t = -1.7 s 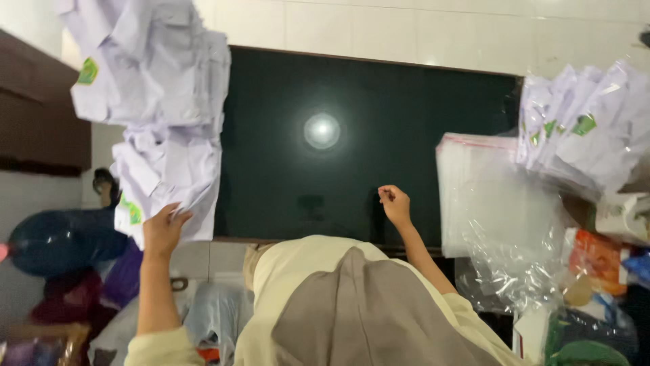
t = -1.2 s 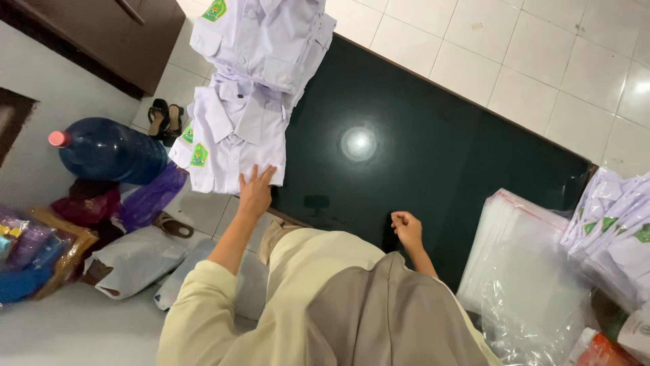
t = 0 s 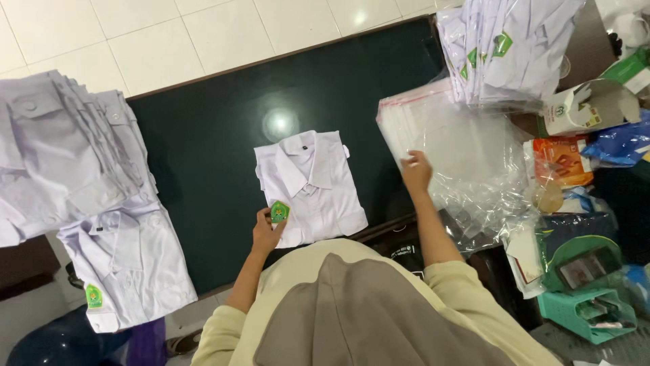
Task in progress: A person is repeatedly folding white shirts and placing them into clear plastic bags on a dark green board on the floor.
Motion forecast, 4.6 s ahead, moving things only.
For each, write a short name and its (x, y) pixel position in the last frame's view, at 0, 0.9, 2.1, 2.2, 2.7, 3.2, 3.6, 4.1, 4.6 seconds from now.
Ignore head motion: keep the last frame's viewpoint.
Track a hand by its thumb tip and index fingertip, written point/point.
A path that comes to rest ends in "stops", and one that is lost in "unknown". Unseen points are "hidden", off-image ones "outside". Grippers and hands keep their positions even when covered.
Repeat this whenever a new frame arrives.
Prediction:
clear plastic bag: (457, 158) (467, 151) (304, 190) (299, 193) (280, 195) (269, 186) (255, 188) (250, 191) (257, 193)
left hand: (287, 228)/(270, 217) (254, 234)/(253, 227) (280, 217)/(274, 219) (280, 218)/(273, 220) (252, 216)/(251, 207) (240, 200)/(243, 204) (289, 207)/(227, 183) (252, 211)/(254, 204) (250, 212)/(252, 205)
right hand: (401, 165)/(409, 157) (441, 158)/(439, 158) (318, 151)/(340, 120) (314, 158)/(326, 134) (319, 162)/(321, 143) (320, 172)/(322, 165) (293, 215)/(315, 207) (300, 198)/(301, 190) (298, 186)/(299, 187)

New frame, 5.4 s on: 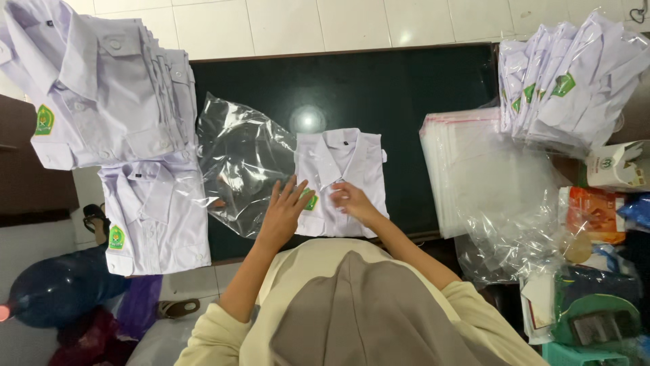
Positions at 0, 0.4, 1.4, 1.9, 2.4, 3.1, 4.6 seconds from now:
folded white shirt with green badge: (339, 183) (336, 183) (366, 178) (353, 178) (356, 176) (371, 197) (358, 206)
clear plastic bag: (244, 165) (242, 184) (244, 189) (244, 189) (244, 189) (249, 183) (239, 174)
left hand: (299, 209)/(315, 197) (285, 223)/(290, 210) (353, 179)/(326, 177) (343, 183)/(331, 179) (350, 192)/(342, 182) (278, 223)/(279, 213) (272, 200)/(271, 184)
right hand: (336, 205)/(335, 190) (345, 187)/(387, 175) (375, 178)/(398, 169) (350, 201)/(370, 169) (351, 197)/(371, 164) (373, 213)/(374, 185) (356, 216)/(356, 204)

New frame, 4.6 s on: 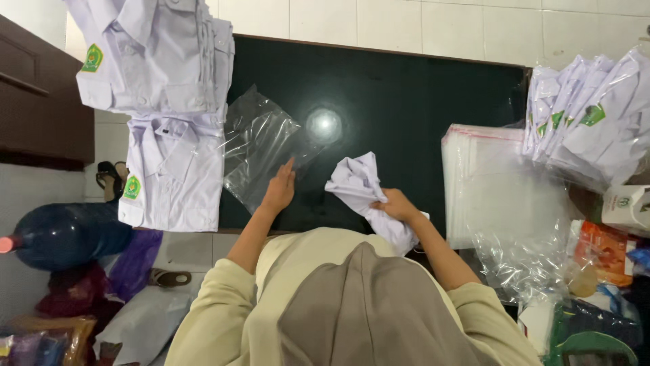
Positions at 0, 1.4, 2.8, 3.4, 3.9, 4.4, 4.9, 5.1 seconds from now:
folded white shirt with green badge: (374, 201) (347, 178) (391, 159) (407, 157) (424, 150) (366, 162) (360, 167) (360, 168)
clear plastic bag: (266, 147) (325, 130) (406, 136) (431, 136) (438, 142) (373, 160) (363, 164) (361, 165)
left hand: (292, 180)/(293, 165) (364, 194)/(378, 173) (385, 216)/(377, 170) (403, 217)/(417, 192) (402, 219)/(385, 170) (341, 172)/(346, 182) (349, 185)/(340, 188) (352, 189)/(342, 189)
right hand: (369, 211)/(371, 200) (349, 196)/(350, 173) (396, 160)/(392, 158) (399, 160)/(412, 155) (412, 156)/(420, 145) (359, 157)/(372, 155) (378, 173)/(403, 149) (378, 172)/(397, 154)

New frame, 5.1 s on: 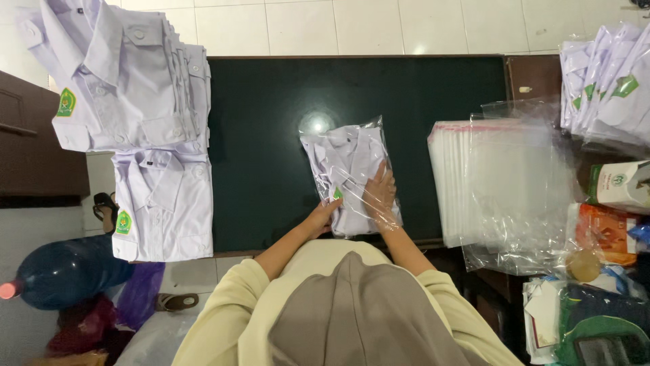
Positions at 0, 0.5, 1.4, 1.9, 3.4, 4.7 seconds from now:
folded white shirt with green badge: (351, 179) (351, 183) (347, 180) (343, 174) (332, 152) (324, 165)
clear plastic bag: (351, 177) (351, 180) (347, 176) (345, 173) (333, 152) (324, 164)
left hand: (346, 201)/(336, 201) (343, 209)/(337, 204) (339, 212)/(331, 207) (337, 216)/(325, 206) (341, 203)/(324, 185) (290, 183)/(284, 171)
right hand: (369, 182)/(386, 162) (340, 193)/(344, 167) (329, 233)/(322, 214) (322, 210)/(314, 192) (344, 204)/(336, 202) (383, 178)/(391, 166)

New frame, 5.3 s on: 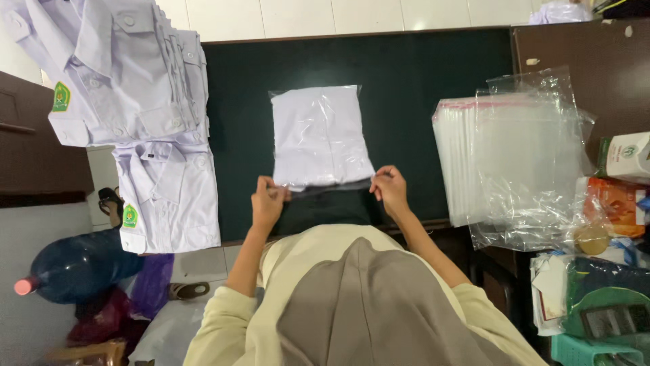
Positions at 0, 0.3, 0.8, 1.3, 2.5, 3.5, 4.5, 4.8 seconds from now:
folded white shirt with green badge: (320, 137) (320, 154) (317, 154) (319, 151) (313, 153) (324, 149) (554, 106) (589, 71)
clear plastic bag: (320, 139) (320, 158) (317, 156) (319, 151) (313, 153) (324, 149) (554, 106) (589, 71)
left hand: (287, 193)/(277, 189) (299, 227)/(286, 218) (294, 223)/(293, 222) (308, 218)/(297, 212) (302, 214)/(294, 208) (319, 200)/(309, 202) (356, 190)/(364, 141) (361, 187)/(367, 143)
right hand: (374, 184)/(379, 175) (367, 218)/(369, 207) (357, 213)/(360, 215) (358, 196)/(361, 196) (345, 213)/(335, 194) (337, 221)/(333, 192) (603, 104)/(628, 99) (632, 80)/(624, 73)

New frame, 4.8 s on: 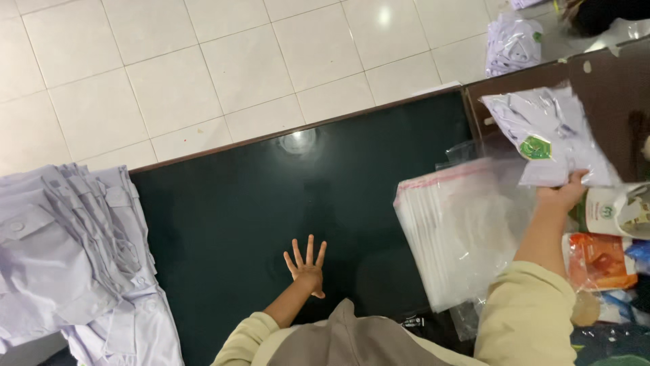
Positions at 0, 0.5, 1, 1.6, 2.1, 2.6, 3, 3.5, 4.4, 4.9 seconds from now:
folded white shirt with green badge: (548, 137) (545, 139) (535, 145) stops
clear plastic bag: (548, 137) (545, 139) (535, 145) stops
folded white shirt with green badge: (127, 336) (127, 336) (127, 336) (113, 346) (128, 342) (250, 304) (306, 275) stops
clear plastic bag: hidden hidden hidden (489, 238) (489, 238) (489, 238) (489, 238) (496, 232) (383, 264) (308, 274)
left hand: (324, 305)/(325, 248) (319, 298)/(328, 246) (324, 302)/(324, 244) outside/(158, 363) outside/(180, 354) (296, 348)/(296, 318) (290, 310)/(266, 287) (289, 299)/(260, 284) (284, 297)/(270, 277) (261, 311)/(255, 301)
right hand: (593, 163)/(583, 152) (583, 169)/(562, 169) (406, 206)/(422, 188) (303, 297)/(300, 294) (297, 303)/(297, 302) (286, 301)/(289, 280) (339, 274)/(342, 259) (474, 241)/(481, 237) (353, 284)/(355, 284) (307, 327)/(299, 307)

